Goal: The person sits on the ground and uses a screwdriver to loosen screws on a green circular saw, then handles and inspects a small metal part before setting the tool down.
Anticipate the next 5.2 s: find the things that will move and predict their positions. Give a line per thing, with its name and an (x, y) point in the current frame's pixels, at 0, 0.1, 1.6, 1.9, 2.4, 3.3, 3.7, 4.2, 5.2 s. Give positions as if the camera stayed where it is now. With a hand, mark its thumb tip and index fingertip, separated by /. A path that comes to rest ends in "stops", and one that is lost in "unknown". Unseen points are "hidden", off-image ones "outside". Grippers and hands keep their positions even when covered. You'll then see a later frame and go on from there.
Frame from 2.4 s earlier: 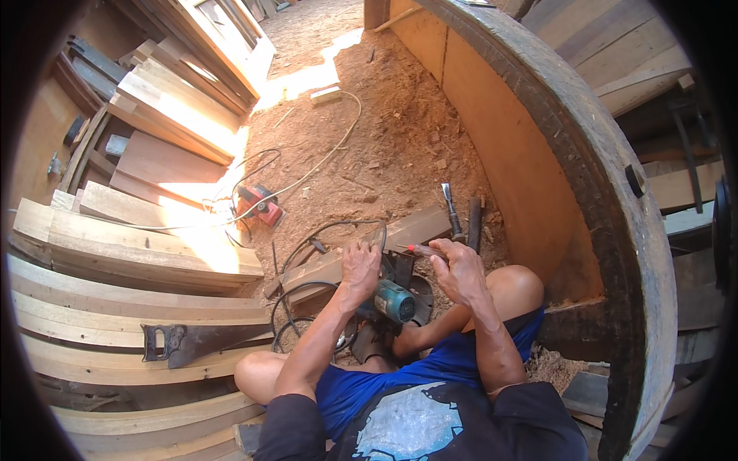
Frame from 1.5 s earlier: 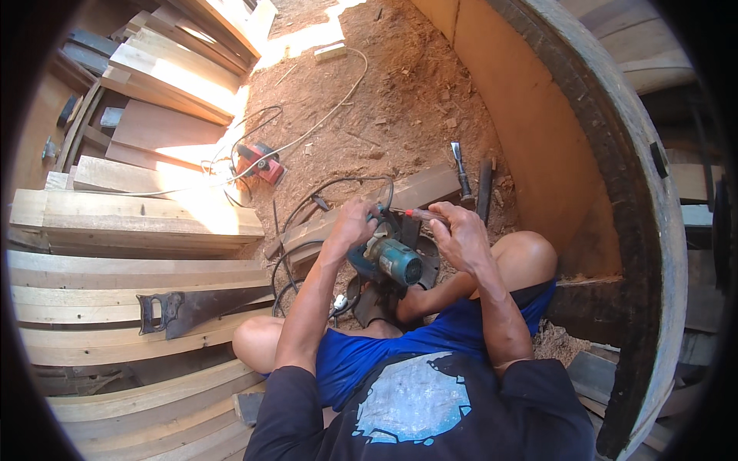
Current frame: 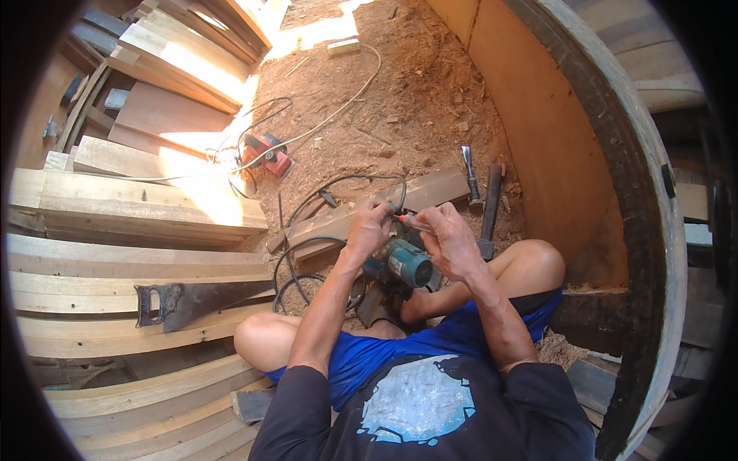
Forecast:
screwdriver with red collar: (412, 221) (411, 220) (459, 197) (477, 154) (478, 6) (478, 101) (472, 128) (461, 136) (460, 140)
right hand: (418, 232)/(424, 220) (421, 226)/(426, 216) (479, 195)/(475, 194) (494, 182)/(479, 175) (487, 6)/(471, 10) (489, 108)/(475, 117) (479, 134)/(466, 141) (469, 144)/(457, 152) (468, 151)/(455, 159)

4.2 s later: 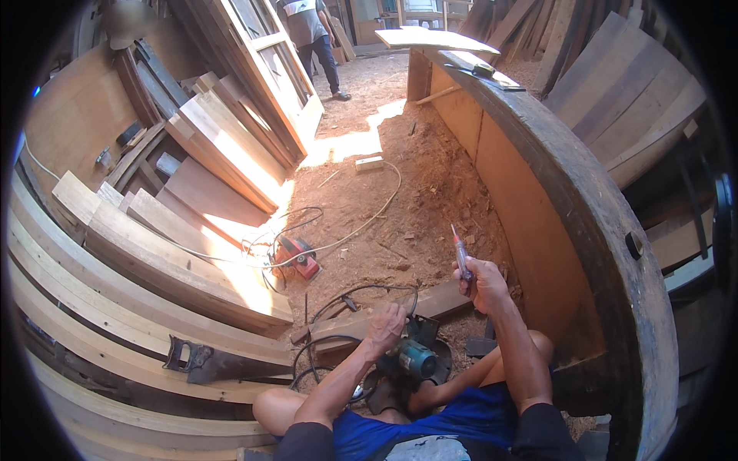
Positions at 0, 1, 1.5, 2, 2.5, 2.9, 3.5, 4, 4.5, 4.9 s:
screwdriver with red collar: (460, 251) (459, 255) (445, 322) (438, 322) (438, 323) (436, 323) (437, 323) (436, 322) (435, 322) (446, 322)
left hand: (405, 322)/(401, 317) (406, 321)/(403, 313) (407, 323)/(404, 318) (406, 324)/(403, 319) (406, 323)/(402, 317) (403, 324)/(401, 318) (406, 323)/(401, 320) (406, 321)/(400, 318) (403, 319)/(400, 317) (424, 326)/(423, 321)
right hand: (466, 257)/(457, 265) (465, 263)/(456, 271) (449, 333)/(440, 337) (442, 336)/(434, 341) (440, 337)/(433, 343) (438, 338)/(432, 343) (438, 337)/(431, 343) (438, 337)/(431, 344) (436, 341)/(431, 343) (431, 340)/(433, 341)

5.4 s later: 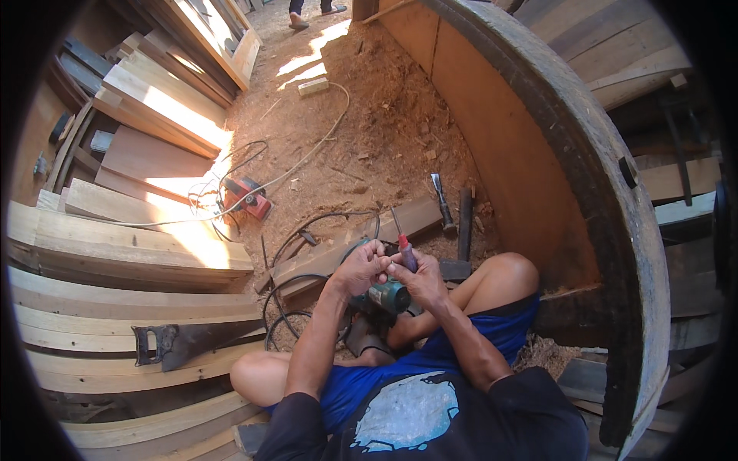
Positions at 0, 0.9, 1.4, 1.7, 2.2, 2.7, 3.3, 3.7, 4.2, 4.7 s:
screwdriver with red collar: (405, 247) (444, 222) (429, 190) (411, 259) (404, 275) (404, 272) stops
left hand: (387, 256)/(381, 255) (368, 269)/(354, 255) (368, 265)/(356, 250) (373, 265)/(365, 241) (372, 266)/(366, 241) (373, 266)/(370, 244) (372, 265)/(373, 246) (372, 265)/(370, 248) (372, 265)/(369, 246) (389, 264)/(391, 243)
right hand: (388, 268)/(385, 262) (444, 240)/(447, 239) (428, 204)/(435, 204) (429, 267)/(424, 254) (416, 280)/(410, 270) (412, 275)/(406, 274) (411, 277)/(409, 265) (408, 276)/(411, 281) (410, 270)/(416, 275) (410, 268)/(419, 261)

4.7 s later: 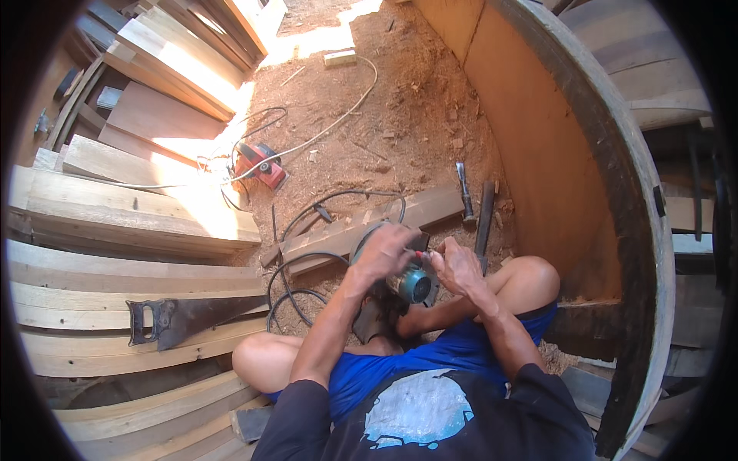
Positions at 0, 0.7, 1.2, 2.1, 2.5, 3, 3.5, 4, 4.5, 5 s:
left hand: (410, 250)/(415, 229) (422, 267)/(428, 255) (424, 266)/(429, 254) (425, 266)/(431, 252) (427, 268)/(433, 253) (428, 267)/(433, 254) (427, 265)/(432, 251) stops

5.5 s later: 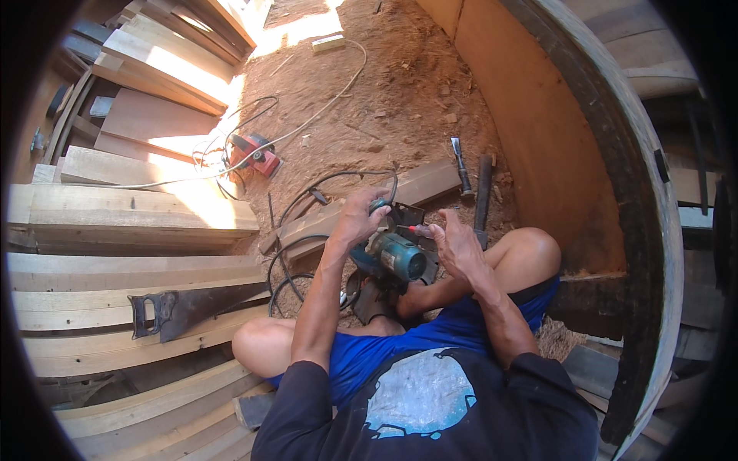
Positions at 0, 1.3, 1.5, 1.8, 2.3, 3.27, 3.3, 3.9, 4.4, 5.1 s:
left hand: (387, 211)/(386, 194) (402, 224)/(400, 221) (404, 223)/(400, 219) (399, 223)/(399, 220) stops

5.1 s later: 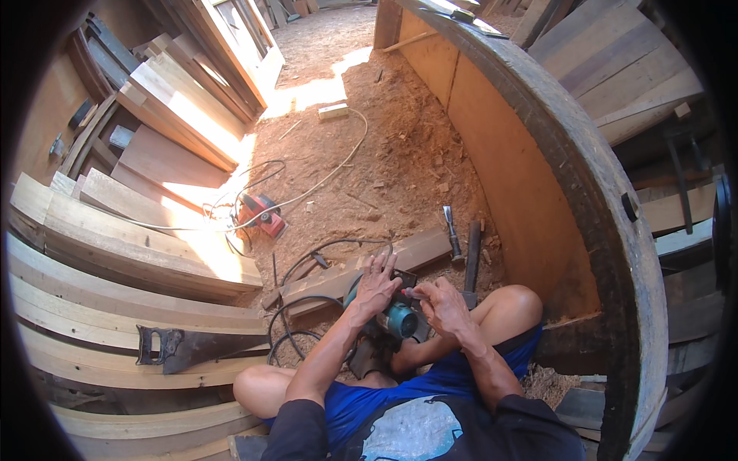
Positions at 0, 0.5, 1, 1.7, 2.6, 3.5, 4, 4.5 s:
screwdriver with red collar: (413, 293) (418, 294) (429, 284) (418, 293) (411, 293) (427, 295) stops
left hand: (396, 288)/(396, 284) (397, 289)/(397, 286) (397, 286)/(394, 283) (380, 288)/(381, 273) (381, 286)/(381, 271) (426, 301)/(428, 290) stops
right hand: (419, 299)/(423, 291) (430, 295)/(430, 291) (446, 287)/(447, 283) (431, 298)/(430, 288) (422, 302)/(420, 289) (429, 299)/(432, 286) (433, 293)/(435, 285) (427, 293)/(426, 284)

